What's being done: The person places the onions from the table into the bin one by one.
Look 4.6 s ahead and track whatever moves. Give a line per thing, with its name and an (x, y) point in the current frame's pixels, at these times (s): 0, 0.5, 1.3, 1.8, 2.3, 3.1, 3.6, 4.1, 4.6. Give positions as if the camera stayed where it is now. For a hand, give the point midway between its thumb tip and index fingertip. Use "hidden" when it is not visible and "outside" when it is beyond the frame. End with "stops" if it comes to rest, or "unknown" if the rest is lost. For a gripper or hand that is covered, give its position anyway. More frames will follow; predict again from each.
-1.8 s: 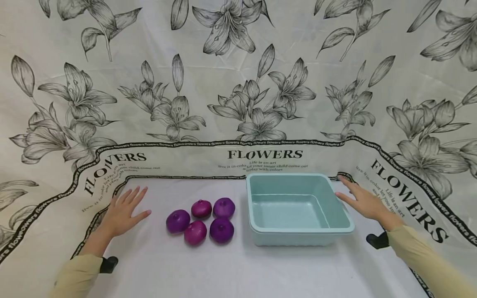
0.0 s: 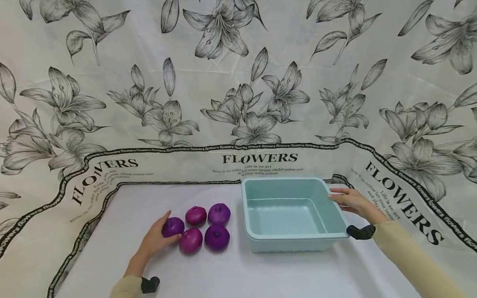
purple onion: (173, 228) (174, 227) (174, 226) (174, 224) (174, 223) (170, 215) (185, 204) (211, 196) (237, 186)
left hand: (184, 221) (185, 220) (185, 219) (185, 218) (186, 220) (181, 209) (196, 198) (224, 190) (251, 182)

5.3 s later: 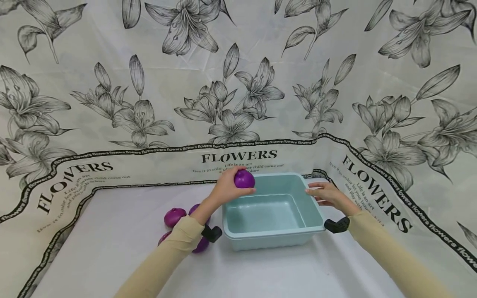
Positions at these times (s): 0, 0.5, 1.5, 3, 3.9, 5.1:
purple onion: (244, 180) (260, 184) (270, 192) (271, 212) stops
left hand: (258, 178) (274, 183) (283, 192) (278, 209) (270, 200) (238, 189)

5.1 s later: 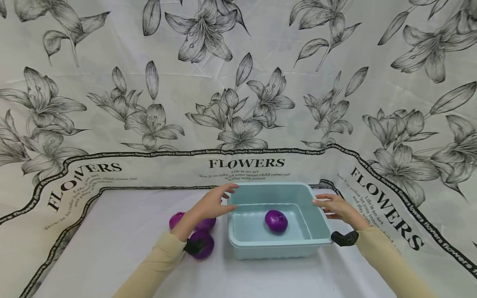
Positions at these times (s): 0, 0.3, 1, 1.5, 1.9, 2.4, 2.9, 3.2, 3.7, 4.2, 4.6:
left hand: (246, 195) (229, 201) (203, 215) (190, 225) (185, 231) (187, 236) (189, 240) (189, 241) (189, 244) (192, 245) (194, 244)

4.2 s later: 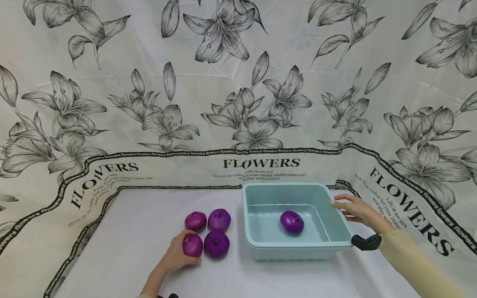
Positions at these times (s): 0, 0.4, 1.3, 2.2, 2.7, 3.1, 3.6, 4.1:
magenta onion: (192, 246) (193, 246) (189, 248) (203, 245) (214, 238) (222, 232) (235, 225) (250, 221)
left hand: (207, 245) (209, 244) (204, 245) (218, 242) (228, 235) (236, 229) (250, 223) (264, 219)

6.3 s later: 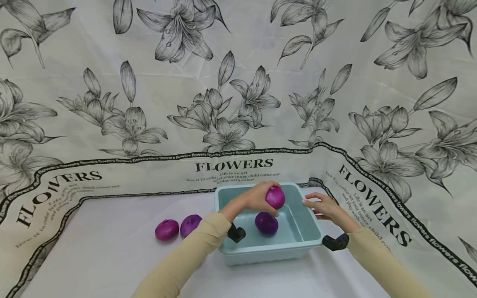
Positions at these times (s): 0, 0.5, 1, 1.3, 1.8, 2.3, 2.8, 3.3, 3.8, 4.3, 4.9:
magenta onion: (275, 197) (279, 204) (282, 207) (278, 208) (282, 209) (281, 212) (283, 218) stops
left hand: (286, 201) (291, 206) (291, 209) (288, 211) (292, 212) (290, 215) (290, 215) (287, 212) (282, 204) (276, 191) (259, 190)

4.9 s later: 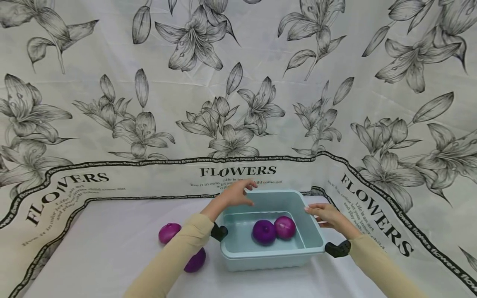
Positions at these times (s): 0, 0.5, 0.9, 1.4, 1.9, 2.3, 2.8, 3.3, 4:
left hand: (263, 195) (248, 197) (235, 200) (223, 207) (214, 223) (206, 234) (202, 243) (201, 246) (206, 255)

